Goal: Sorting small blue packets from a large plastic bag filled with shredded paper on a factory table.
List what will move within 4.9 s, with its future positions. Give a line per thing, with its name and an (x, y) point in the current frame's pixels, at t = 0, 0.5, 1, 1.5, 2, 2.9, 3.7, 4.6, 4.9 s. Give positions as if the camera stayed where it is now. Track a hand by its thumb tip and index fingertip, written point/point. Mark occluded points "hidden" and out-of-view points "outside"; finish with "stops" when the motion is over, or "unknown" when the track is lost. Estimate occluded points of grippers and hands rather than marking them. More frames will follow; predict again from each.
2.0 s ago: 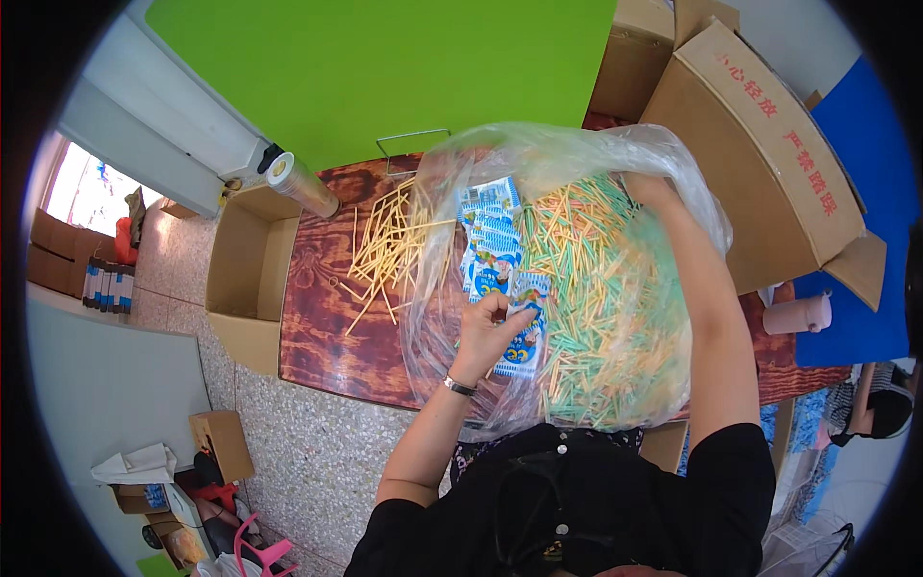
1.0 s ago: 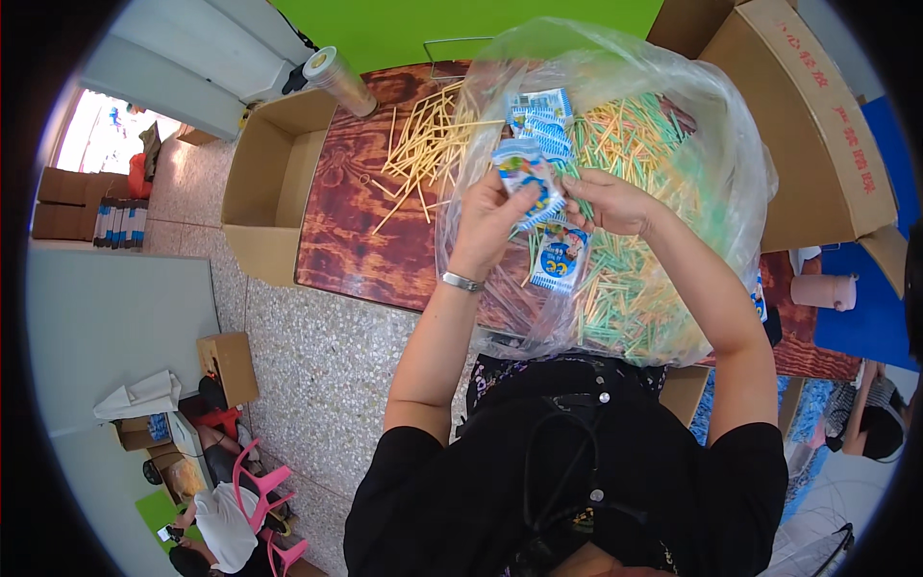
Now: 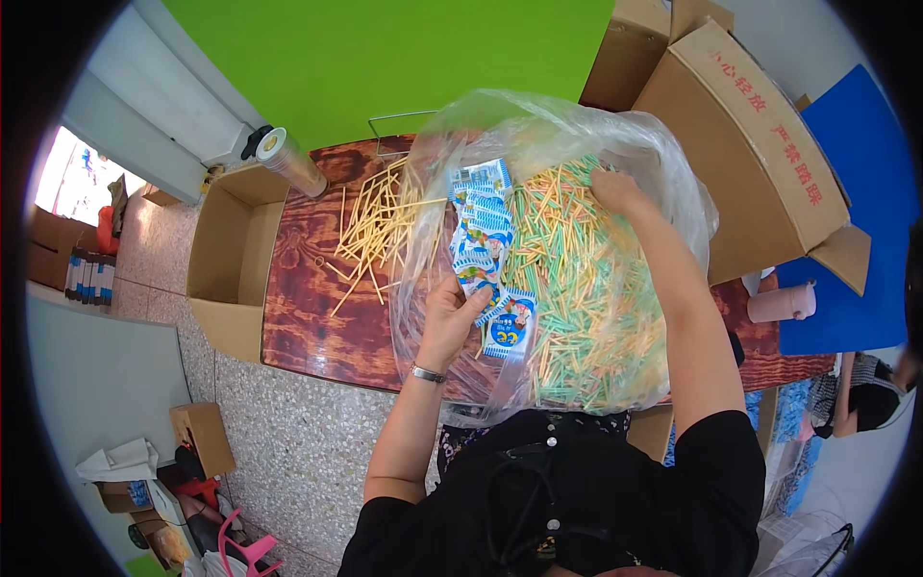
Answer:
blue and white candy packet: (477, 277) (478, 282) (522, 304) (427, 296) (436, 299) (464, 289) (479, 254) stops
blue and white candy packet: (508, 326) (508, 326) (508, 326) (508, 326) (508, 326) (508, 326) (508, 326) (528, 284) (523, 274)
bunch of green candy straws: (584, 217) (608, 198) (458, 313) (464, 307) (481, 258) (467, 280) hidden hidden hidden
left hand: (488, 291)/(488, 274) (489, 289)/(489, 271) (527, 310)/(532, 293) (433, 299)/(428, 290) (454, 300)/(435, 294) (471, 297)/(458, 276) (487, 288)/(489, 273) (521, 291)/(514, 292) (523, 286)/(513, 287)
right hand: (595, 183)/(603, 183) (598, 189)/(595, 191) (528, 247)/(517, 241) (478, 292)/(481, 288) (495, 278)/(496, 260) (500, 278)/(483, 252) (511, 270)/(516, 255) (531, 274)/(533, 262) (573, 194)/(565, 192)

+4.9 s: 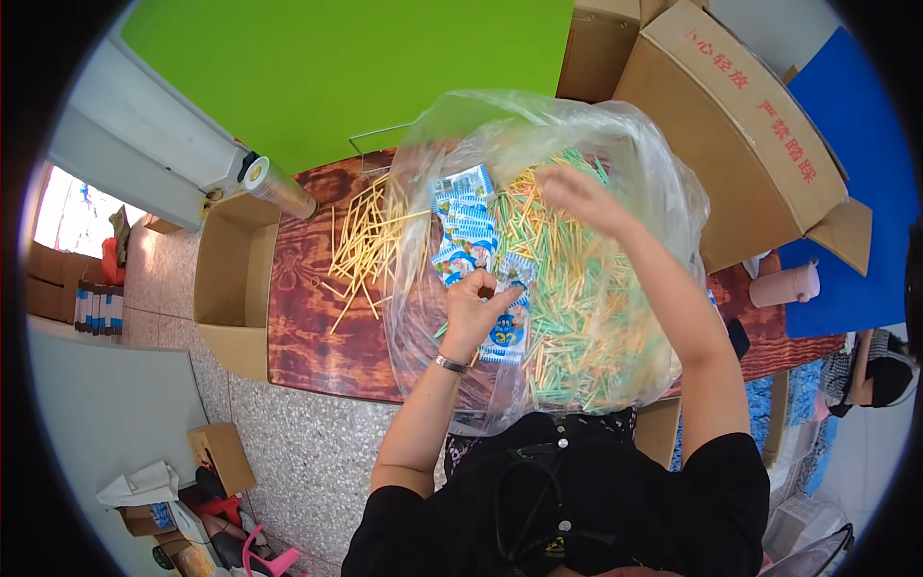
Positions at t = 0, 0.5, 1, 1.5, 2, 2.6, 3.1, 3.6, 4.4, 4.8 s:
blue and white candy packet: (513, 277) (513, 280) (513, 280) (501, 278) (485, 287) (467, 270) (375, 287) (416, 304) (464, 301) (476, 292)
bunch of green candy straws: hidden hidden hidden (601, 180) (602, 212) (509, 309) (456, 320) (459, 324) (483, 278) (470, 289)
left hand: (515, 290)/(505, 291) (507, 297)/(496, 299) (506, 297)/(500, 297) (503, 291)/(493, 296) (495, 295)/(492, 292) (476, 258)/(486, 249) (393, 283)/(393, 270) (423, 302)/(421, 293) (467, 304)/(452, 302) (481, 300)/(476, 288)
right hand: (558, 193)/(551, 190) (595, 188)/(597, 170) (592, 191)/(597, 178) (610, 184)/(611, 180) (595, 218)/(593, 224) (508, 298)/(500, 278) (485, 305)/(488, 299) (482, 329)/(487, 321) (500, 291)/(508, 266) (487, 291)/(459, 250)

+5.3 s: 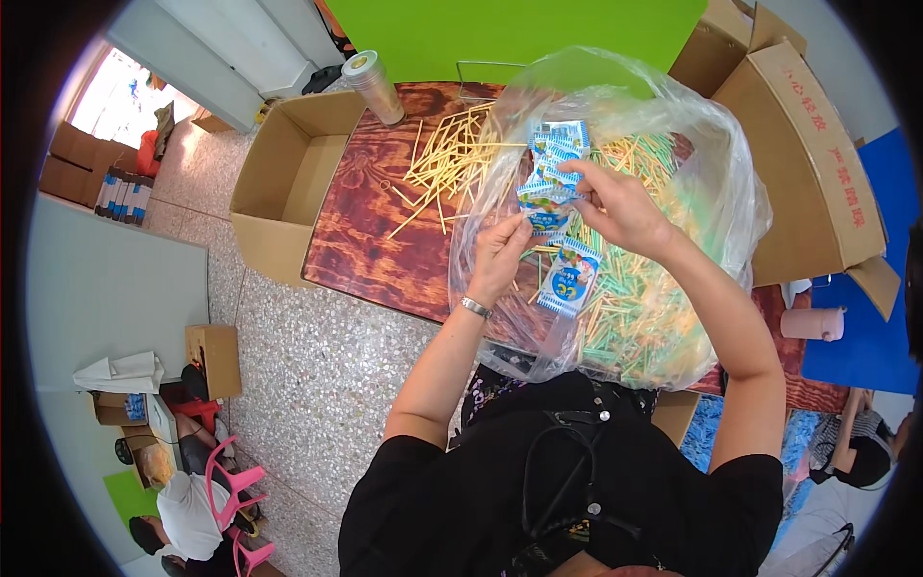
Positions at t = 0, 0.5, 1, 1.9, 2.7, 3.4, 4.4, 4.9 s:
blue and white candy packet: (570, 278) (570, 278) (570, 278) (584, 226) (593, 213) (580, 238) (589, 221) (544, 225)
bunch of green candy straws: hidden hidden hidden hidden hidden hidden (620, 238) (579, 234)
left hand: (530, 223)/(540, 210) (546, 226)/(523, 190) (566, 247)/(554, 226) (583, 240)/(565, 245) (592, 237)/(568, 235) (581, 244)/(560, 244) (595, 225)/(602, 203) (543, 225)/(553, 199)
right hand: (581, 203)/(563, 172) (577, 236)/(583, 218) (606, 249)/(608, 243) (630, 186)/(627, 182) (621, 197)/(615, 188) (652, 130)/(652, 124) (621, 245)/(610, 250) (571, 243)/(563, 255)

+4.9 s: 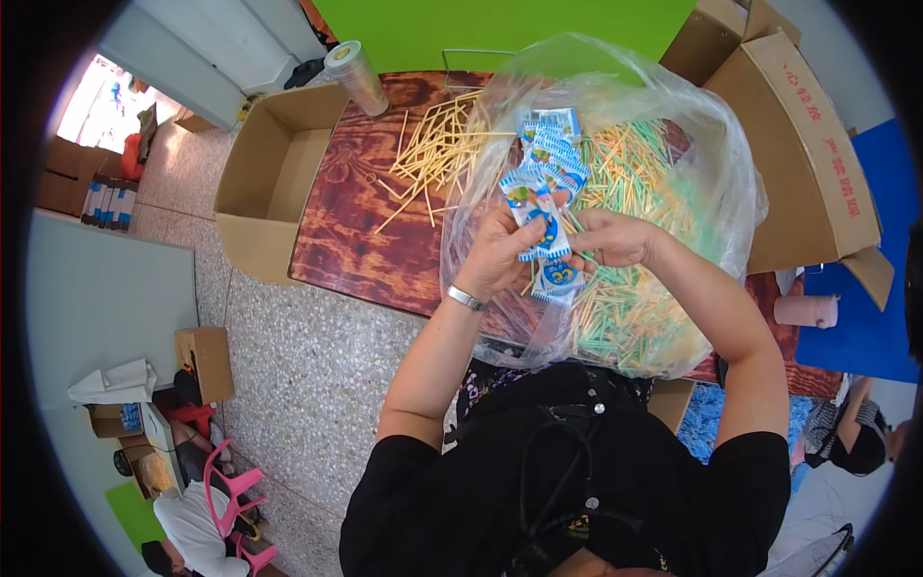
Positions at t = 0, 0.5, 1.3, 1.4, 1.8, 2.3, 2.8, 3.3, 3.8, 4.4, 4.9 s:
blue and white candy packet: (537, 216) (482, 210) (535, 219) (538, 217) (546, 211) (553, 211) (556, 211) (539, 201) (540, 193) (524, 212) (524, 212)
blue and white candy packet: (558, 276) (558, 276) (558, 276) (558, 276) (558, 276) (558, 276) (558, 276) (558, 276) (558, 276) (585, 227) (576, 227)
bunch of green candy straws: (573, 225) (507, 267) (571, 202) (572, 200) (557, 201) (562, 202) hidden hidden hidden hidden hidden
left hand: (535, 216)/(545, 189) (489, 214)/(484, 206) (533, 225)/(519, 221) (534, 226)/(522, 220) (549, 227)/(536, 207) (555, 233)/(547, 205) (550, 220)/(543, 198) (532, 216)/(527, 194) (541, 224)/(540, 211) (580, 238)/(560, 245) (576, 240)/(554, 240)
right hand: (564, 234)/(556, 246) (529, 267)/(535, 257) (582, 214)/(587, 198) (584, 215)/(591, 202) (581, 212)/(582, 186) (588, 168)/(578, 158) (576, 176)/(575, 174) (560, 195)/(564, 185) (582, 237)/(588, 229) (596, 221)/(594, 209) (651, 138)/(649, 135)

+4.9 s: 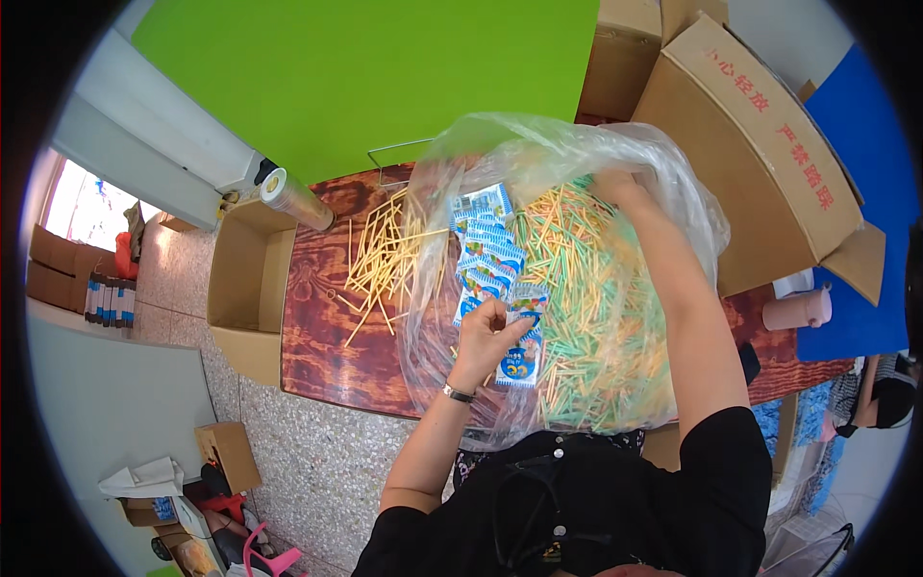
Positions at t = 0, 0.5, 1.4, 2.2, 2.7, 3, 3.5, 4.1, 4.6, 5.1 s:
blue and white candy packet: (525, 307) (521, 305) (417, 294) (476, 305) (487, 312) (487, 303) (474, 319) (475, 311) (493, 273) (489, 285)
bunch of green candy straws: hidden hidden (466, 346) (497, 299) (503, 302) (478, 307) (474, 311) hidden hidden hidden
left hand: (526, 321)/(504, 326) (523, 318)/(500, 325) (439, 306)/(433, 291) (478, 316)/(461, 315) (484, 321)/(472, 318) (493, 323)/(481, 307) (489, 341)/(470, 299) (463, 342)/(456, 318) (503, 306)/(507, 292) (498, 325)/(497, 316)
right hand: (598, 179)/(596, 175) (607, 184)/(609, 181) (504, 336)/(501, 326) (517, 311)/(518, 294) (523, 311)/(533, 291) (510, 315)/(471, 269) (495, 327)/(457, 294) (492, 304)/(490, 292) (540, 342)/(542, 317) (536, 327)/(539, 310)

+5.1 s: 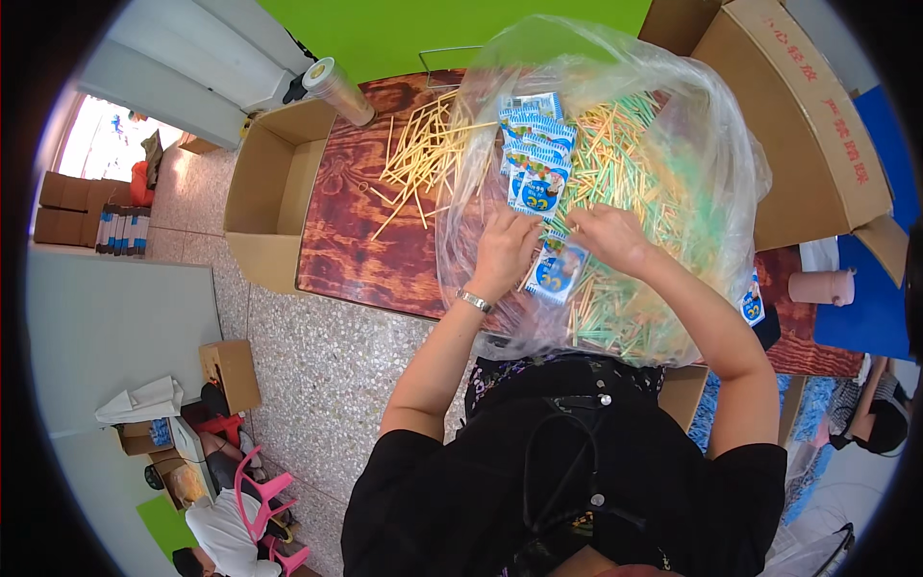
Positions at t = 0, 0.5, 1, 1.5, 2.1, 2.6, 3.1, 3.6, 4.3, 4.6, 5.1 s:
blue and white candy packet: (555, 270) (554, 263) (564, 239) (571, 216) (552, 201) (550, 202) (543, 207) (554, 198) (466, 213) (453, 225) (466, 214)
bunch of green candy straws: hidden hidden hidden hidden hidden hidden (650, 159) (588, 221) (510, 257) (518, 259) (520, 255)
left hand: (537, 231)/(537, 221) (551, 262)/(544, 239) (556, 239)/(555, 235) (565, 225)/(550, 227) (547, 223)/(536, 226) (541, 226)/(537, 227) (545, 218)/(535, 228) (550, 189)/(559, 180) (472, 217)/(474, 202) (458, 226)/(461, 214) (470, 223)/(471, 218)
right hand: (575, 239)/(580, 222) (578, 247)/(576, 236) (575, 227)/(579, 222) (580, 215)/(576, 200) (617, 98)/(615, 90) (626, 106)/(629, 106) (646, 158)/(635, 166) (586, 223)/(583, 236) (510, 245)/(513, 239) (524, 237)/(522, 230) (522, 229)/(523, 221)

